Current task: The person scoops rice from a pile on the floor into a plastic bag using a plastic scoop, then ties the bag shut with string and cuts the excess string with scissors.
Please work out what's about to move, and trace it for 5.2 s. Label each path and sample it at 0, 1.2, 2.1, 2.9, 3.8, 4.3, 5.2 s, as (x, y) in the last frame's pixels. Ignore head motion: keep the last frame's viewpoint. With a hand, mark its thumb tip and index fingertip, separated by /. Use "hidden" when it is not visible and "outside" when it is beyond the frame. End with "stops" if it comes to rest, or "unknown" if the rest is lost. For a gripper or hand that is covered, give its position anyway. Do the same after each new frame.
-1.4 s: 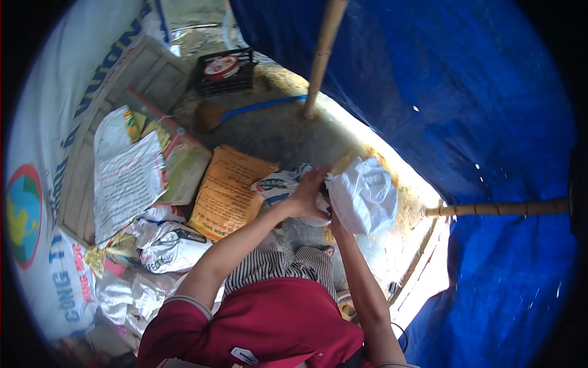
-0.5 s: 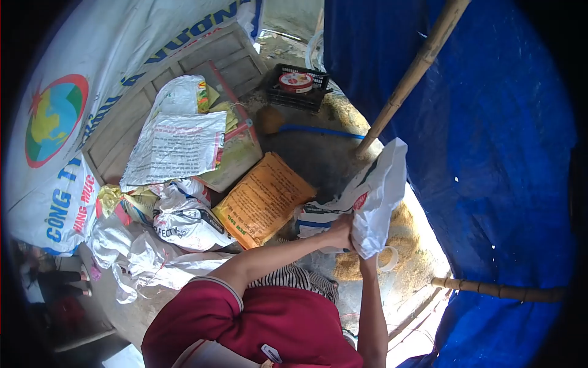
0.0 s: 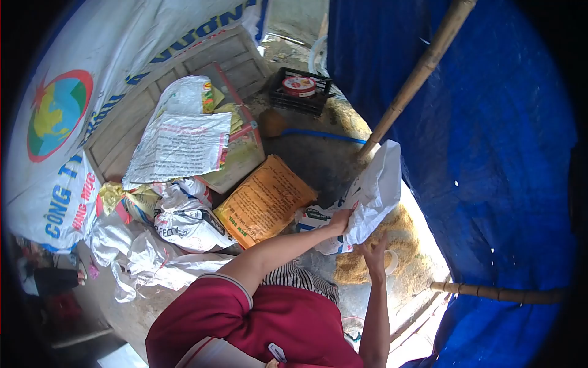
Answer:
white printed woven sack: (354, 204) (334, 190) (340, 202) (334, 199) (344, 213) (323, 237) (323, 237)
left hand: (359, 210)/(354, 216) (352, 217)/(354, 207) (355, 293)/(372, 277) (370, 338)/(381, 331) (280, 325)/(283, 311) (252, 314)/(255, 302) (265, 344)/(270, 334)
right hand: (360, 243)/(376, 227) (366, 279)/(371, 274) (341, 335)/(346, 332) (361, 342)/(363, 337) (304, 332)/(303, 323) (259, 308)/(261, 299) (286, 341)/(285, 334)

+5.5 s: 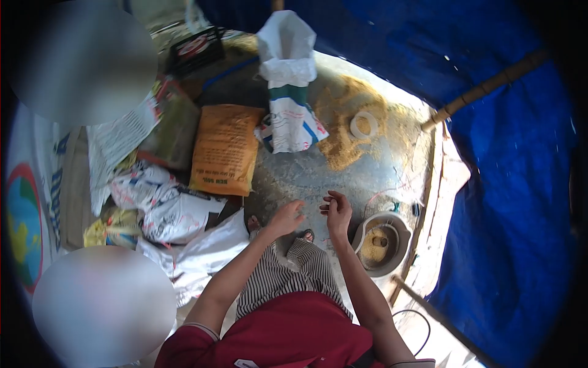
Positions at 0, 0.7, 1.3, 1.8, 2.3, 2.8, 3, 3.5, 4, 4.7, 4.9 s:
white printed woven sack: (289, 97) (289, 97) (289, 97) (289, 97) (289, 97) (289, 118) (294, 105) (301, 107) (294, 112) (305, 131) (290, 127)
small red scissors: hidden hidden hidden hidden hidden (299, 156) (304, 171) (304, 188) stops
left hand: (303, 217)/(302, 203) (318, 177)/(320, 174) (273, 182)/(275, 180) (241, 204)/(241, 197) (251, 197)/(254, 196) (290, 145)/(277, 131) (295, 124)/(275, 114) (297, 146)/(293, 131) (275, 140)/(262, 118) (280, 159)/(283, 151) (291, 151)/(290, 142)
right hand: (334, 199)/(330, 192) (325, 193)/(325, 187) (288, 176)/(287, 172) (279, 178)/(275, 177) (279, 179)/(277, 178) (298, 165)/(296, 163) (309, 176)/(309, 175) (308, 151)/(318, 132) (290, 132)/(293, 123) (291, 150)/(294, 138) (295, 142)/(294, 138)

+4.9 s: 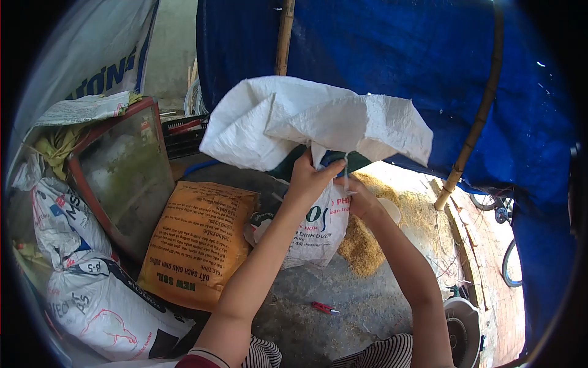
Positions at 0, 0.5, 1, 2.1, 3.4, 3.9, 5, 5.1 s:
white printed woven sack: (314, 175) (327, 189) (331, 196) (349, 197) (347, 206) (342, 215) (366, 237) (364, 240)
pink plastic string: (380, 288) (380, 288) (380, 288) (380, 288) (380, 288) (380, 288) (380, 288) (427, 290)
left hand: (344, 161)/(335, 153) (309, 150)/(295, 139) (341, 160)/(344, 154) (354, 193)/(349, 169) (350, 178)/(337, 163) (343, 179)/(336, 174) (398, 219)/(388, 213) (396, 218)/(387, 211)
right hand: (335, 177)/(328, 177) (355, 171)/(345, 167) (362, 181)/(356, 173) (388, 170)/(381, 164) (348, 149)/(355, 155) (347, 171)/(355, 162) (390, 348)/(389, 353) (396, 332)/(396, 336)

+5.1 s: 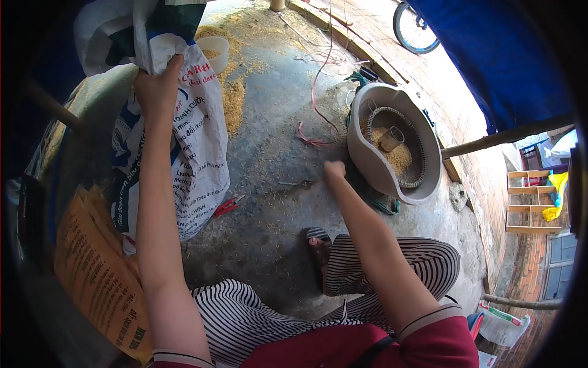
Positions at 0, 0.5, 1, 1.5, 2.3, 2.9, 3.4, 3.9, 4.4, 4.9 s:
white printed woven sack: (170, 120) (139, 117) (107, 179) (110, 195) stops
pink plastic string: (317, 115) (222, 63) (150, 54) (193, 62) (119, 103) (111, 88) (119, 82) (120, 91) (128, 111) (125, 111)
left hand: (178, 56)/(165, 60) (129, 60)/(118, 70) (52, 171)/(59, 161) unknown
right hand: (324, 162)/(329, 167) (205, 59)/(193, 55) (115, 56)/(112, 48) (103, 81)/(100, 77) (134, 115)/(136, 102) (98, 125)/(95, 90) (97, 111)/(106, 94) (89, 113)/(99, 110) (88, 105)/(95, 113) (91, 121)/(80, 122)

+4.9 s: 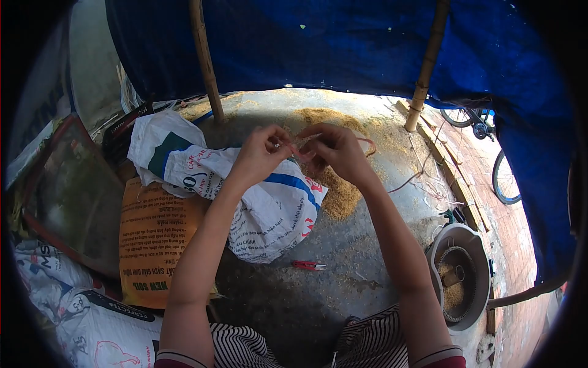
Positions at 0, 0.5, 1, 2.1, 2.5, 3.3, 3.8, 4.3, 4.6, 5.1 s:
small red scissors: (308, 265) (308, 265) (308, 265) (308, 265) (308, 265) (308, 265) (301, 269) (332, 181) (356, 131) (352, 132)
pink plastic string: (303, 152) (304, 111) (314, 152) (314, 162) (321, 162) (293, 163) (291, 151) (282, 139) (307, 139) (308, 125)
left hand: (292, 147)/(285, 142) (229, 116)/(238, 120) (254, 124)/(266, 134) (305, 164)/(312, 156) (314, 159)/(320, 153) (290, 142)/(290, 141) (290, 144)/(293, 144) (270, 126)/(277, 130) (295, 131)/(302, 136) (304, 132)/(307, 132)
right hand: (310, 147)/(299, 140) (329, 149)/(330, 127) (328, 132)/(334, 108) (320, 161)/(319, 173) (325, 166)/(326, 179) (306, 259)/(308, 253) (305, 268)/(305, 262) (334, 186)/(331, 188) (352, 143)/(347, 130) (348, 147)/(329, 139)

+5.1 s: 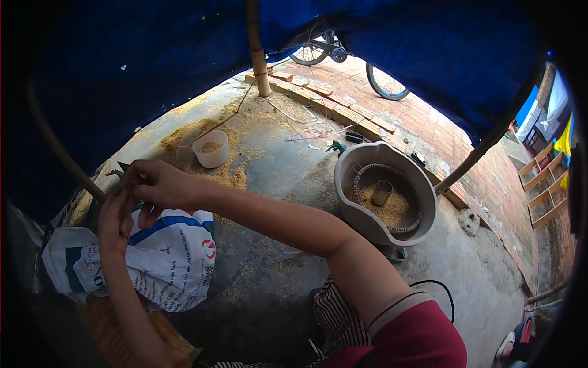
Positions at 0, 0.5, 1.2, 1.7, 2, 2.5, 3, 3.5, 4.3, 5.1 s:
small red scissors: (130, 171) (114, 186) (81, 222) (88, 217) (91, 215) (94, 206) (126, 191) (323, 133) (144, 186) (132, 189)
pink plastic string: (122, 179) (122, 183) (121, 182) (129, 186) (131, 186) (135, 190) (122, 184) (161, 161) (127, 190) (137, 217)
left hand: (121, 189)/(127, 184) (116, 188)/(121, 186) (116, 192)/(124, 192) (130, 194)/(136, 194) (128, 195)/(134, 185) (136, 192)/(146, 184) (117, 189)/(131, 185) (154, 181)/(165, 179) (123, 191)/(131, 184) (82, 213)/(84, 207)
right hand: (132, 188)/(125, 188) (128, 186)/(135, 191) (132, 191)/(142, 206) (135, 190)/(142, 207) (136, 185)/(141, 204) (141, 172)/(141, 195) (147, 192)/(150, 185) (327, 137)/(333, 135) (165, 182)/(171, 171) (174, 178)/(181, 178)

